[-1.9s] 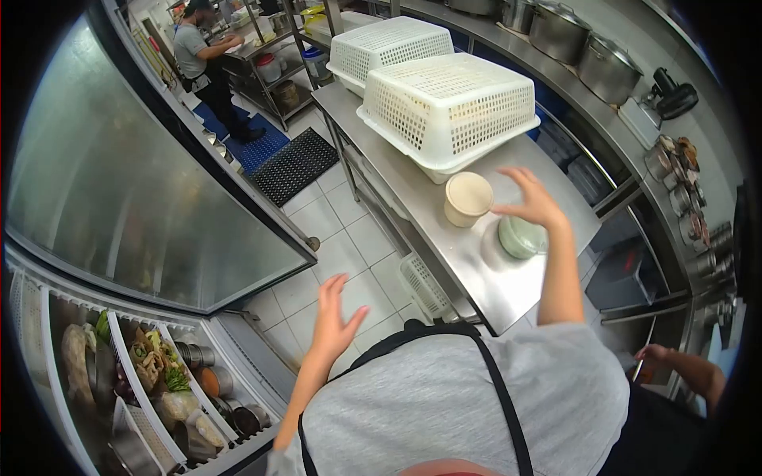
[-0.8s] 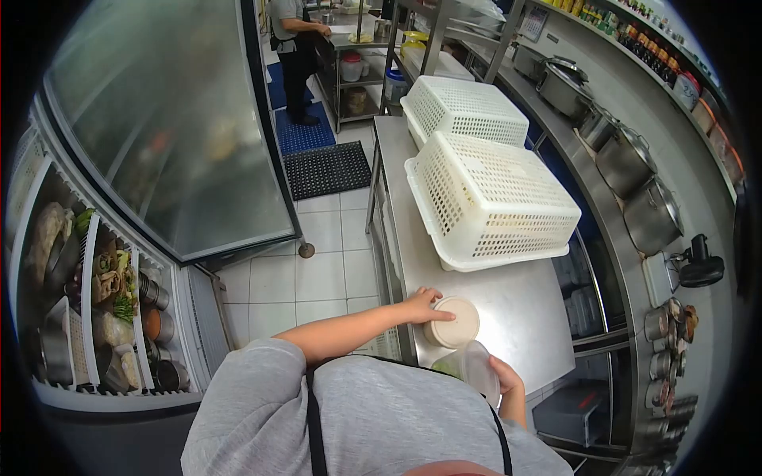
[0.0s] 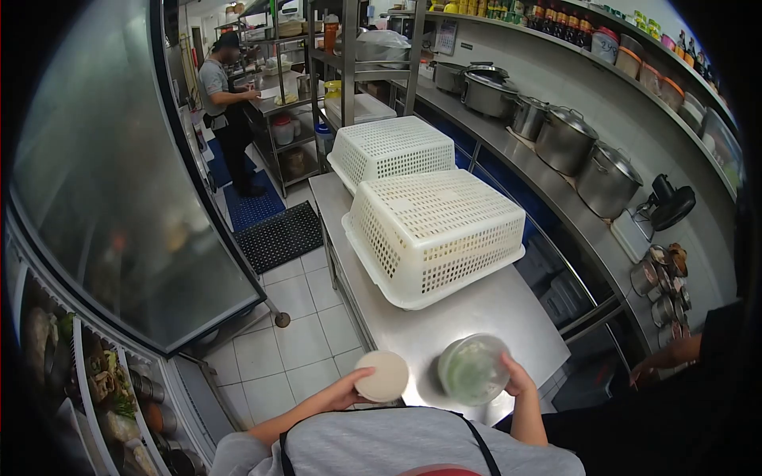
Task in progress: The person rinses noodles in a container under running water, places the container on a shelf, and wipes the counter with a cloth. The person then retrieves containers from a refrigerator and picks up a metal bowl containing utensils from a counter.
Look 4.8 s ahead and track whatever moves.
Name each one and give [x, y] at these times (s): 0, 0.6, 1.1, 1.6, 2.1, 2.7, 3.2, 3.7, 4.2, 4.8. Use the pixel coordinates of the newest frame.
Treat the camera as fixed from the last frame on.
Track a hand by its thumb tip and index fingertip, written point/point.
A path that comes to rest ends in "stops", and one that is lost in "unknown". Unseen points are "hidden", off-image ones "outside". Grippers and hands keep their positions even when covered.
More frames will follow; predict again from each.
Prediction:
small tub with cream lid: [381, 376] [244, 333] [229, 348] [198, 318] [166, 324] [157, 335] [161, 432] [152, 475] outside outside
clear lidded container of greens: [473, 369] [271, 399] [243, 402] [206, 367] [190, 371] [199, 376] [218, 439] [205, 475] [196, 472] [198, 469]
left hand: [370, 367]/[378, 368] [233, 333]/[246, 329] [213, 348]/[228, 343] [180, 317]/[195, 315] [154, 329]/[168, 324] [151, 342]/[162, 340] [161, 443]/[166, 437] outside outside outside
right hand: [502, 353]/[484, 351] [290, 368]/[282, 379] [301, 348]/[296, 357] [277, 291]/[277, 297] [245, 297]/[248, 302] [220, 213]/[218, 220] [128, 350]/[129, 357] unknown

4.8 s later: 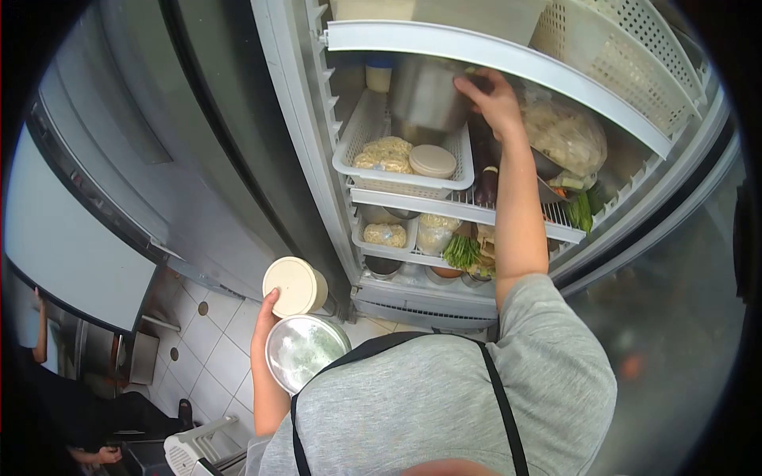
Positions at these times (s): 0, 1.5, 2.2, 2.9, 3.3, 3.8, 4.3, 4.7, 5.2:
small tub with cream lid: [294, 288] [280, 296] [285, 296] [291, 292] [298, 293] [278, 295] [258, 335] [286, 319] [389, 155]
clear lidded container of greens: [307, 352] [294, 356] [297, 358] [301, 359] [305, 356] [298, 356] [422, 106] [395, 114] [398, 118]
straight-sided steel pot: [429, 98] [446, 151] [446, 236] hidden hidden hidden hidden hidden hidden
left hand: [275, 289]/[293, 284] [259, 297]/[279, 291] [267, 294]/[285, 290] [272, 291]/[287, 287] [280, 291]/[298, 291] [262, 300]/[287, 296] [239, 341]/[254, 332] [262, 323]/[281, 311] [303, 208]/[345, 179]
right hand: [457, 84]/[475, 74] [489, 156]/[496, 150] [460, 233]/[469, 230] [464, 207]/[468, 205] [398, 293]/[398, 261] [349, 360]/[345, 344] [431, 116]/[442, 99] [405, 133]/[409, 101] [398, 188]/[400, 134]

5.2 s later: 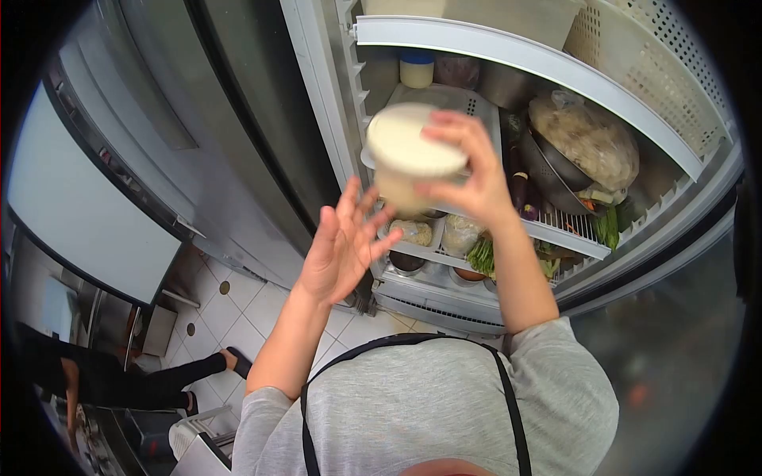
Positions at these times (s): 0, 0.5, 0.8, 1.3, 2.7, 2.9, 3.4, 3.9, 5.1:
small tub with cream lid: [414, 155] [436, 85] [433, 87] hidden hidden hidden hidden hidden hidden
left hand: [322, 204]/[369, 176] [330, 292]/[335, 273] [333, 361]/[319, 350] outside [318, 454]/[331, 460] [272, 437]/[283, 442] [162, 447]/[165, 452] outside outside
right hand: [421, 190]/[427, 134] [442, 104]/[454, 64] [452, 134]/[468, 124] [257, 321]/[238, 310] [192, 314]/[195, 308] [162, 336]/[165, 333] [126, 359]/[128, 357] [133, 366]/[134, 365] outside

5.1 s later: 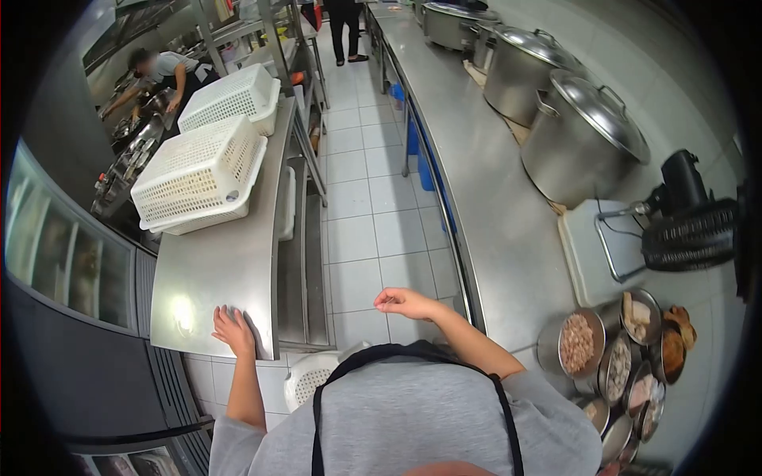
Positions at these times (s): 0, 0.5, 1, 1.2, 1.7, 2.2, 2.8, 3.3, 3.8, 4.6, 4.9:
left hand: [236, 312]/[223, 307] [300, 268]/[293, 256] [322, 162]/[323, 160] [320, 129]/[320, 128] [343, 92]/[341, 94] [316, 108]/[314, 111] [325, 57]/[325, 58] [338, 43]/[338, 45] [338, 27]/[338, 29] [354, 29]/[355, 30] [363, 27]/[362, 29]
right hand: [379, 306]/[377, 303] [382, 208]/[385, 207] [416, 88]/[420, 86] [422, 82]/[428, 80] [427, 61]/[438, 59] [346, 43]/[344, 43] [385, 23]/[396, 20] [356, 14]/[357, 15] [385, 3]/[389, 3] outside [427, 5]/[429, 4]

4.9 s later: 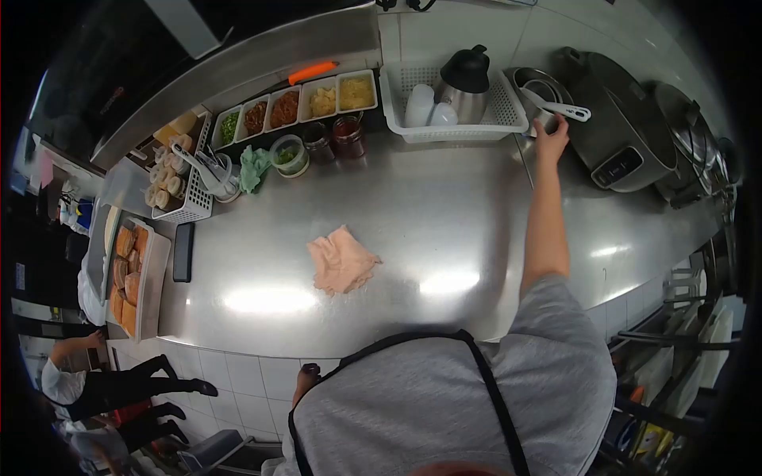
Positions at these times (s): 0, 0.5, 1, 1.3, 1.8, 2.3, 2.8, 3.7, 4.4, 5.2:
metal bowl with white rice paddles: [542, 102] [552, 78] [439, 143] [268, 367] [249, 405] [205, 402] [177, 399] [128, 394] [105, 384] [93, 385]
clear plastic cup of utensils: [220, 177] [220, 177] [220, 177] [220, 177] [220, 177] [212, 185] [128, 322] [110, 393] [92, 385] [89, 381]
left hand: [319, 366]/[317, 366] [343, 386]/[338, 383] [300, 371]/[309, 356] [230, 411]/[241, 385] [247, 439]/[246, 426] [209, 425]/[213, 416] [179, 418]/[182, 412] [126, 407]/[126, 407] [103, 394]/[103, 394] [92, 391]/[94, 393]
right hand: [534, 118]/[555, 113] [547, 98]/[563, 91] [480, 201]/[490, 180] [307, 380]/[289, 366] [195, 318]/[174, 286] [210, 195]/[217, 188] [137, 340]/[128, 331] [110, 388]/[107, 387] [92, 383]/[87, 379] [80, 364]/[80, 363]

